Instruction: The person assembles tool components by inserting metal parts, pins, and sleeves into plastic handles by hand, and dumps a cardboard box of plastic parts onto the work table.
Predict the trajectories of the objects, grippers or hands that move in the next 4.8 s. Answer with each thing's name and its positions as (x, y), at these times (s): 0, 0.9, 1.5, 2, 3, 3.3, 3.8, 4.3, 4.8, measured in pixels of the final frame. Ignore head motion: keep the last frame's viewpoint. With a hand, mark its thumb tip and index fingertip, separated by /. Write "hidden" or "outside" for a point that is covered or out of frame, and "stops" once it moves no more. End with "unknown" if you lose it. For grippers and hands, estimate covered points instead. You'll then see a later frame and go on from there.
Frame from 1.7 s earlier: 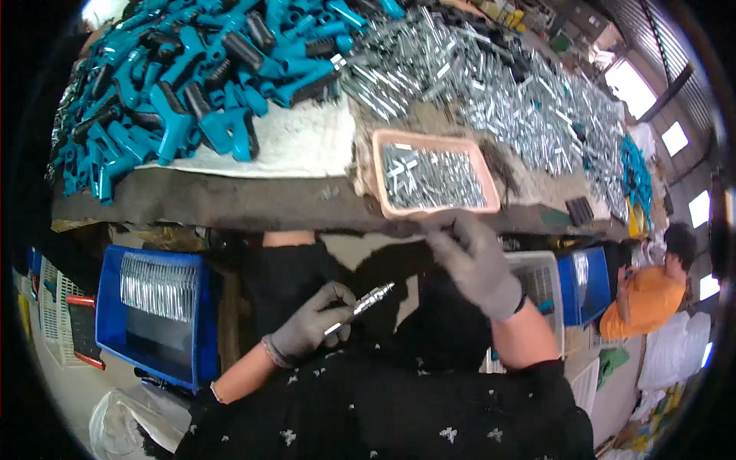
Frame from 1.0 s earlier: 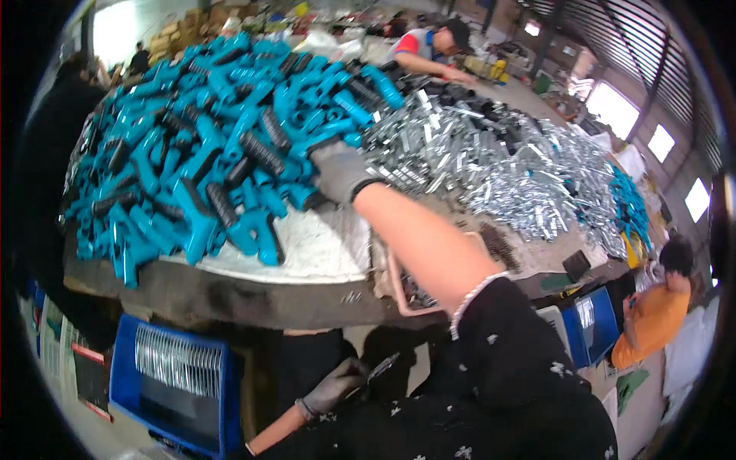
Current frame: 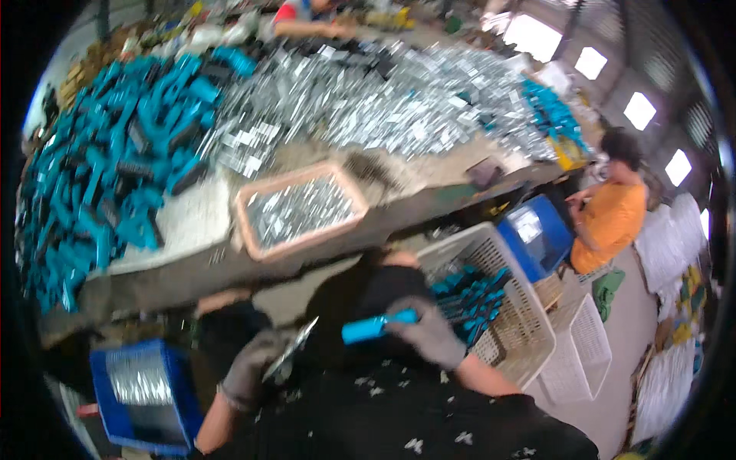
shiny metal tube assembly: (292, 348) (283, 368) (268, 369) (255, 383) hidden hidden (271, 379) (269, 366) (276, 371)
teal plastic sleeve: (377, 327) (321, 343) (279, 318) (265, 329) (293, 347) (297, 343) (289, 317) (270, 302) (277, 307)
left hand: (279, 352)/(293, 349) (286, 340)/(291, 341) (275, 340)/(286, 329) (263, 350)/(272, 339) (294, 371)/(297, 356) (297, 367)/(302, 348) (276, 339)/(282, 309) (257, 318)/(272, 299) (273, 327)/(276, 303)
right hand: (391, 326)/(392, 318) (332, 338)/(327, 331) (267, 218)/(269, 201) (275, 312)/(273, 305) (302, 358)/(295, 344) (305, 351)/(296, 334) (326, 207)/(334, 199) (326, 198)/(330, 194) (298, 313)/(297, 314)

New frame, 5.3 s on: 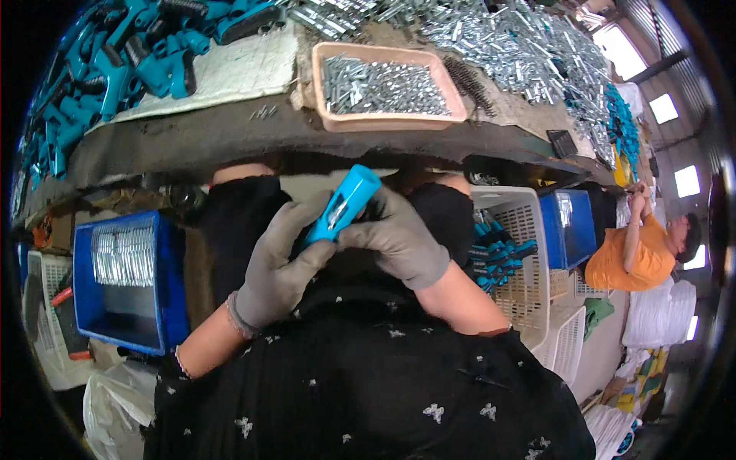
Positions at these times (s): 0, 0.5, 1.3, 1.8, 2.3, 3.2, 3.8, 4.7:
shiny metal tube assembly: (295, 286) (292, 296) (284, 292) (286, 307) (286, 258) (221, 143) (212, 153) hidden
teal plastic sleeve: (343, 207) (313, 217) (292, 206) (307, 218) (262, 171) (219, 75) (211, 81) (413, 271)
black grip sleeve: hidden hidden hidden hidden hidden (491, 2) (510, 9) (473, 230)
left hand: (324, 245)/(328, 197) (306, 219)/(324, 217) (257, 192)/(315, 196) (277, 198)/(327, 239) (237, 170)/(289, 170) (197, 73)/(230, 78) (188, 79)/(222, 80) (403, 280)/(397, 288)
right hand: (339, 225)/(345, 199) (417, 86)/(423, 75) (340, 211)/(332, 195) (319, 239)/(334, 212) (284, 266)/(297, 281) (489, 19)/(498, 21) (527, 8)/(519, 13) (481, 271)/(449, 202)

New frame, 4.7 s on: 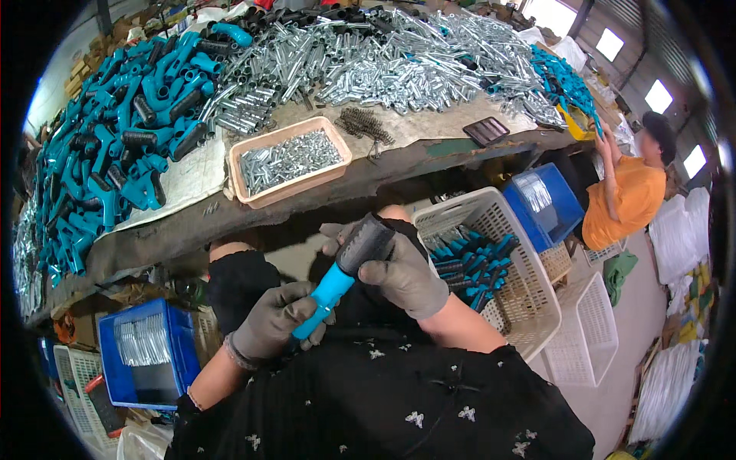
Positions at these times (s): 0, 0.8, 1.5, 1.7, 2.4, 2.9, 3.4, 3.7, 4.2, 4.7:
teal plastic sleeve: (330, 292) (286, 300) (253, 290) (239, 292) (198, 299) (174, 303) (213, 316) (244, 325) (277, 323) hidden
black grip sleeve: (365, 245) (304, 266) (260, 254) (256, 252) (169, 273) (182, 278) (252, 310) (269, 306) (298, 308) (262, 300)
dark coil spring: hidden hidden (327, 113) (291, 133) (153, 245) (176, 249) hidden hidden hidden hidden
teal and black pistol-grip handle: (151, 187) (151, 187) (151, 187) (151, 187) (145, 190) (174, 193) (263, 275) (332, 275) (348, 266) (291, 268)
left hand: (313, 299)/(328, 310) (282, 277)/(306, 283) (253, 257)/(267, 252) (253, 262)/(258, 247) (172, 280)/(165, 263) (185, 285)/(175, 270) (245, 332)/(257, 316) (274, 327)/(258, 291) (305, 328)/(290, 293) (274, 316)/(274, 299)
right hand: (361, 274)/(336, 231) (288, 281)/(287, 230) (334, 114)/(328, 106) (311, 123)/(304, 111) (150, 193)/(158, 163) (172, 209)/(182, 163) (288, 273)/(255, 253) (334, 283)/(326, 260) (352, 272)/(353, 230) (360, 289)/(320, 268)

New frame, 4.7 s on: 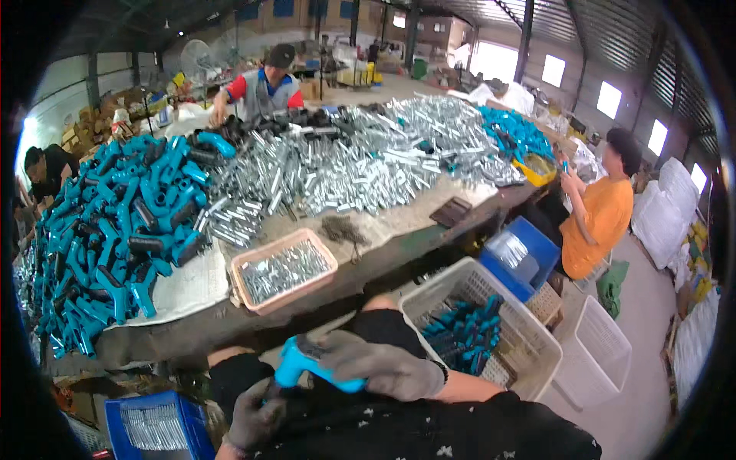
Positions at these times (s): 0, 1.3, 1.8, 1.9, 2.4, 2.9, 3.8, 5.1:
shiny metal tube assembly: hidden hidden (257, 386) (253, 380) (289, 369) (294, 390) stops
teal plastic sleeve: hidden (291, 384) (232, 395) (227, 390) (257, 376) (261, 401) stops
black grip sleeve: (276, 391) (293, 367) (207, 404) (205, 400) (229, 381) (230, 410) (228, 407) (231, 398)
teal and black pistol-grip handle: (305, 361) (308, 318) (184, 419) (184, 414) (199, 391) (197, 423) (195, 420) (195, 406)
short metal insert: hidden hidden hidden hidden (312, 361) (317, 380) (320, 376) (322, 385)
left hand: (291, 402)/(287, 389) (311, 384)/(308, 373) (221, 395)/(238, 383) (225, 390)/(233, 377) (261, 376)/(277, 361) (274, 402)/(280, 387) (270, 396)/(278, 384) (272, 393)/(283, 384)
right hand: (363, 370)/(328, 359) (317, 306)/(311, 293) (386, 186)/(395, 179) (386, 186)/(396, 177) (314, 373)/(310, 357) (323, 383)/(320, 374) (317, 375)/(313, 371) (322, 391)/(317, 378)

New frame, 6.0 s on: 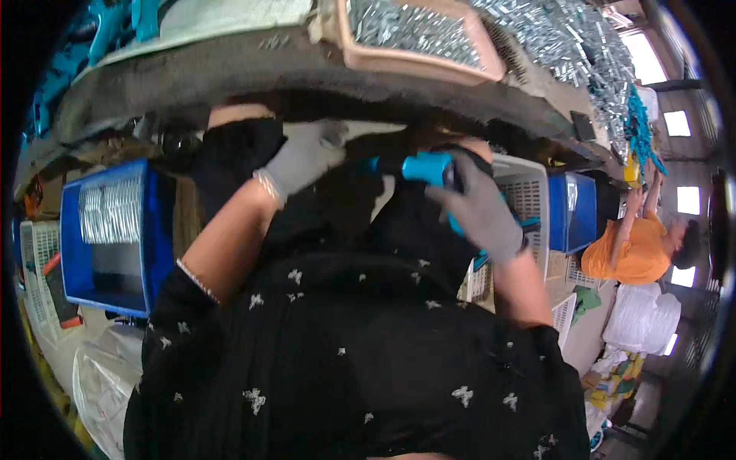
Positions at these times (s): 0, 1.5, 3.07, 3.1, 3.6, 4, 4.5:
teal plastic sleeve: (368, 166) (353, 166) hidden hidden hidden hidden hidden
black grip sleeve: (391, 167) (362, 159) hidden hidden hidden hidden hidden
teal and black pistol-grip handle: (437, 172) (384, 152) (346, 171) stops
left hand: (339, 154)/(344, 134) (314, 131)/(323, 127) (321, 184)/(318, 178) stops
right hand: (433, 194)/(442, 164) (379, 162)/(386, 145) (341, 163)/(347, 167) stops

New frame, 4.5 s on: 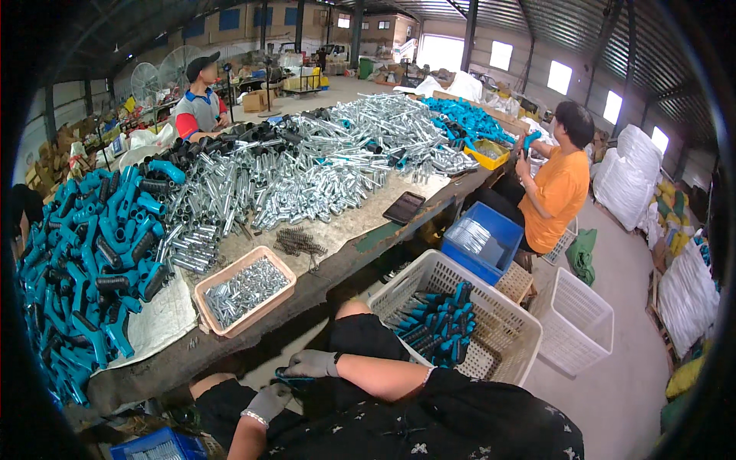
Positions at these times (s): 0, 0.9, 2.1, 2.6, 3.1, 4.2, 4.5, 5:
teal and black pistol-grip handle: (292, 377) (291, 376) (290, 376) (290, 376) (280, 372) (275, 374) (285, 371) (280, 375)
left hand: (291, 393)/(288, 391) (290, 393)/(287, 391) (289, 394)/(285, 392) (290, 395)/(285, 392) (281, 391)/(277, 390) (275, 371)/(272, 361) (286, 383)/(283, 374) (282, 385)/(276, 377)
right hand: (283, 373)/(295, 374) (282, 372)/(294, 372) (282, 374)/(293, 372) (281, 373)/(294, 374) (285, 378)/(280, 367) (282, 381)/(273, 367) (288, 374)/(288, 364) (278, 362)/(283, 359)

